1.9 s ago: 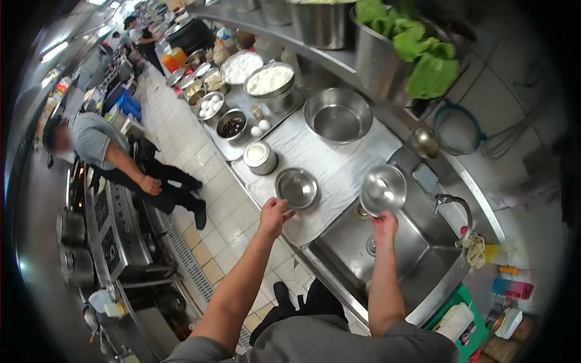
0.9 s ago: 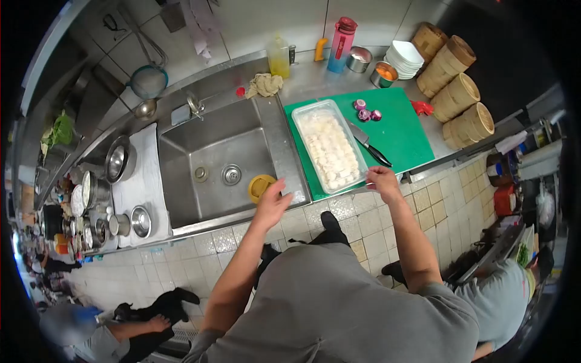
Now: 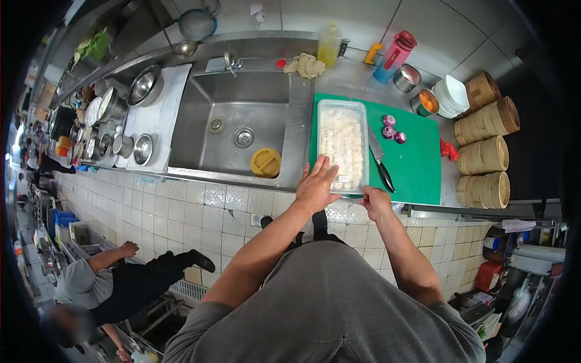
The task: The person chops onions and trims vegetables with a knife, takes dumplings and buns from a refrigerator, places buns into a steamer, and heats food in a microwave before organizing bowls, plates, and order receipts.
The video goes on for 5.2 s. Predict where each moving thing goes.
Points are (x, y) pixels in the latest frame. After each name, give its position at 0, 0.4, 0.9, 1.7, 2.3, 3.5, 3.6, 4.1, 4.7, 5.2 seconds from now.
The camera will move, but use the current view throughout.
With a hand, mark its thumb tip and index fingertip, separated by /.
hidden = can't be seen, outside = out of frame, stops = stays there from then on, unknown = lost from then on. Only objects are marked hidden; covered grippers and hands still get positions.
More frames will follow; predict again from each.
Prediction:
clear plastic container of dumplings: (343, 147) (343, 153) (344, 162) (349, 161) (343, 158) (334, 175) (335, 174) stops
clear plastic lid: (343, 146) (343, 152) (344, 160) (359, 152) (356, 95) (350, 98) stops
thin clear plastic sheet: hidden hidden hidden hidden (342, 153) (336, 162) (338, 161) (343, 151) (347, 148) (354, 147)
left hand: (338, 196)/(336, 166) (339, 203)/(337, 175) (347, 157)/(341, 128) (343, 133)/(338, 115) (341, 187)/(335, 190) (312, 182)/(307, 188) (313, 179)/(307, 187) (314, 178)/(309, 186) (315, 176)/(312, 184) (316, 176)/(312, 183)
right hand: (363, 185)/(364, 188) (365, 191)/(367, 193) (376, 191)/(380, 192) (393, 164)/(400, 168) (375, 112)/(376, 116) (350, 153)/(348, 148) (354, 163)/(350, 160) (360, 150)/(358, 149) (361, 139)/(360, 141) (368, 138)/(366, 140)

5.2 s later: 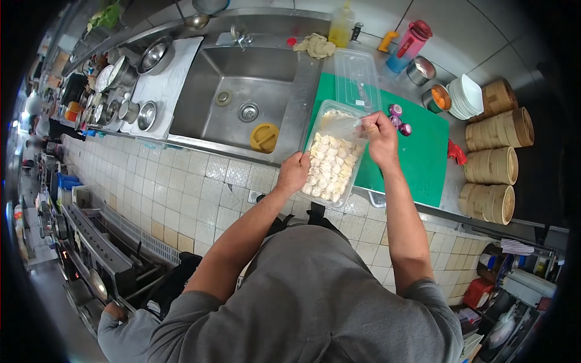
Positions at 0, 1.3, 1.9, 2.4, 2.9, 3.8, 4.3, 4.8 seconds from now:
left hand: (308, 154)/(304, 161) (329, 163)/(337, 139) (332, 154)/(336, 137) (334, 146)/(325, 124) (334, 173)/(318, 147) (332, 169)/(319, 138) (325, 166)/(326, 137) (320, 163)/(334, 144)
right hand: (365, 120)/(363, 122) (350, 150)/(347, 128) (350, 148)/(345, 132) (346, 156)/(349, 135) (336, 168)/(342, 144) (342, 164)/(334, 147) (345, 166)/(336, 148) (346, 149)/(346, 140)

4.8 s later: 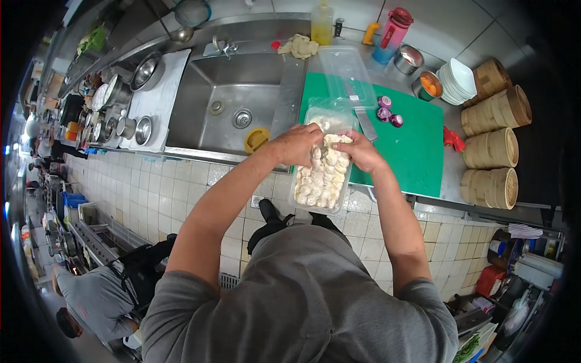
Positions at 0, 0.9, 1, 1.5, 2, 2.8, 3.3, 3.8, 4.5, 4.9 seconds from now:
handful of dumplings: (318, 145) (310, 137) (317, 138) (335, 141) (337, 141) (334, 141) (286, 125) (138, 128) (150, 127) (158, 129)
left hand: (308, 163)/(321, 142) (313, 124)/(313, 126) (323, 139)/(318, 138) (340, 151)/(329, 136) (338, 149)/(329, 137) (329, 143)/(328, 135) (279, 119)/(286, 109) (134, 127)/(135, 124) (148, 136)/(145, 134) (147, 139)/(150, 139)
right hand: (333, 146)/(333, 137) (342, 146)/(339, 130) (343, 145)/(341, 132) (344, 144)/(345, 136) (341, 143)/(344, 137) (339, 152)/(341, 129) (352, 148)/(356, 133) (347, 194)/(345, 194) (324, 192)/(330, 189) (330, 195)/(332, 189)

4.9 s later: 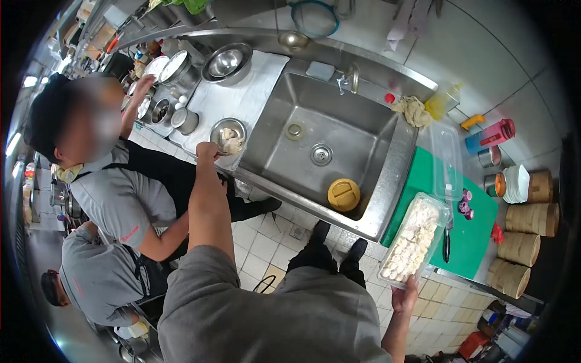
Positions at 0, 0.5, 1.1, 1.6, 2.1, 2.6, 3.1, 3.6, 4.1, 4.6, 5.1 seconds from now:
small steel bowl: (228, 136) (310, 208) (283, 340) outside (153, 319) (111, 250) (94, 166) (106, 99) (98, 76) (104, 78) (111, 94)
handful of dumplings: (231, 141) (313, 203) (293, 329) (204, 359) (160, 316) (117, 249) (99, 167) (112, 101) (103, 77) (108, 81) (114, 97)
bok choy stalk: hidden hidden hidden hidden hidden hidden outside (96, 71) (109, 64) (102, 67) outside
left hand: (215, 148)/(217, 149) (295, 219)/(292, 216) (279, 342)/(275, 333) outside (160, 328)/(157, 319) (114, 263)/(114, 254) (93, 176)/(96, 167) (105, 108)/(112, 100) (101, 84)/(103, 80) (105, 80)/(110, 77) (108, 95)/(113, 94)
right hand: (413, 275)/(412, 267) (419, 279)/(419, 269) (403, 289)/(396, 276) (291, 302)/(295, 302) (119, 277)/(119, 266) (60, 123)/(64, 113) outside (96, 52)/(96, 58) (110, 54)/(109, 52) (101, 58)/(102, 58) outside

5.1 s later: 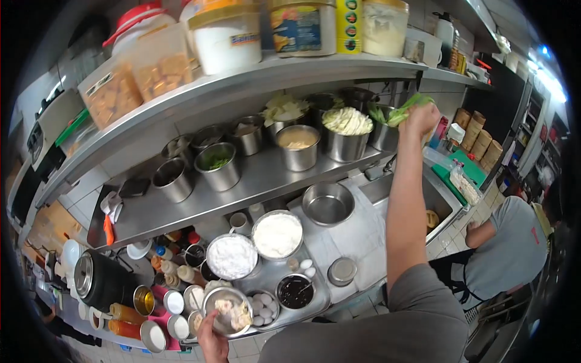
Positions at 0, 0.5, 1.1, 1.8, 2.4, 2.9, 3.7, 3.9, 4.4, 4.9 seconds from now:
small steel bowl: (227, 312) (289, 288) (316, 288) (371, 258) (373, 241) (379, 238) stops
handful of dumplings: (234, 314) (292, 291) (320, 290) (375, 263) (378, 244) stops
bok choy stalk: (406, 111) (388, 112) hidden hidden hidden hidden hidden hidden hidden hidden
bok choy stalk: hidden hidden (395, 97) (421, 105) (407, 118) (409, 97) (437, 145) (441, 146) (450, 162) (447, 181)
left hand: (208, 318)/(215, 313) (266, 299)/(273, 292) (296, 300)/(303, 293) (360, 264)/(363, 258) (373, 242)/(371, 240) (433, 150)/(425, 140) (438, 148)/(425, 133) (434, 150)/(424, 136) (444, 160)/(440, 155) (440, 164)/(437, 164)
right hand: (430, 104)/(426, 101) (391, 105)/(389, 103) (404, 93)/(400, 92) (427, 106)/(428, 90) (412, 117)/(408, 112) (423, 93)/(419, 90) (441, 138)/(437, 140) (439, 165)/(433, 167) (453, 191)/(451, 192) (473, 175)/(472, 171)

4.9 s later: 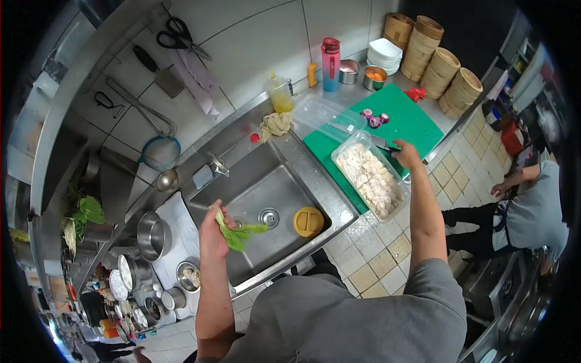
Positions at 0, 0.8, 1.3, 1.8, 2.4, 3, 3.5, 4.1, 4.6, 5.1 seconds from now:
handful of dumplings: (192, 276) (192, 276) (192, 276) (192, 276) (192, 276) (192, 276) (192, 276) (192, 276) (190, 279) (205, 269)
bok choy stalk: (235, 232) (250, 211) (250, 225) (240, 242) (238, 243) (227, 252) (228, 236) (191, 278) (193, 277) (208, 272)
black-handled kitchen knife: (381, 143) (398, 147) (238, 242) (295, 204) (223, 245) (261, 196) (332, 192) hidden hidden hidden
left hand: (210, 208)/(217, 199) (256, 210)/(246, 202) (249, 229)/(248, 215) (236, 240)/(232, 228) (230, 239)/(227, 229) (220, 246)/(219, 234) (228, 236)/(220, 227) (180, 287)/(172, 289) (190, 288)/(193, 287) (193, 274)/(194, 273)
right hand: (396, 149)/(396, 140) (391, 195)/(391, 188) (275, 229)/(279, 223) (288, 208)/(290, 204) (258, 230)/(254, 222) (285, 204)/(293, 200) (327, 199)/(331, 188) (321, 199)/(317, 188) (319, 201)/(314, 188) (234, 246)/(237, 248)

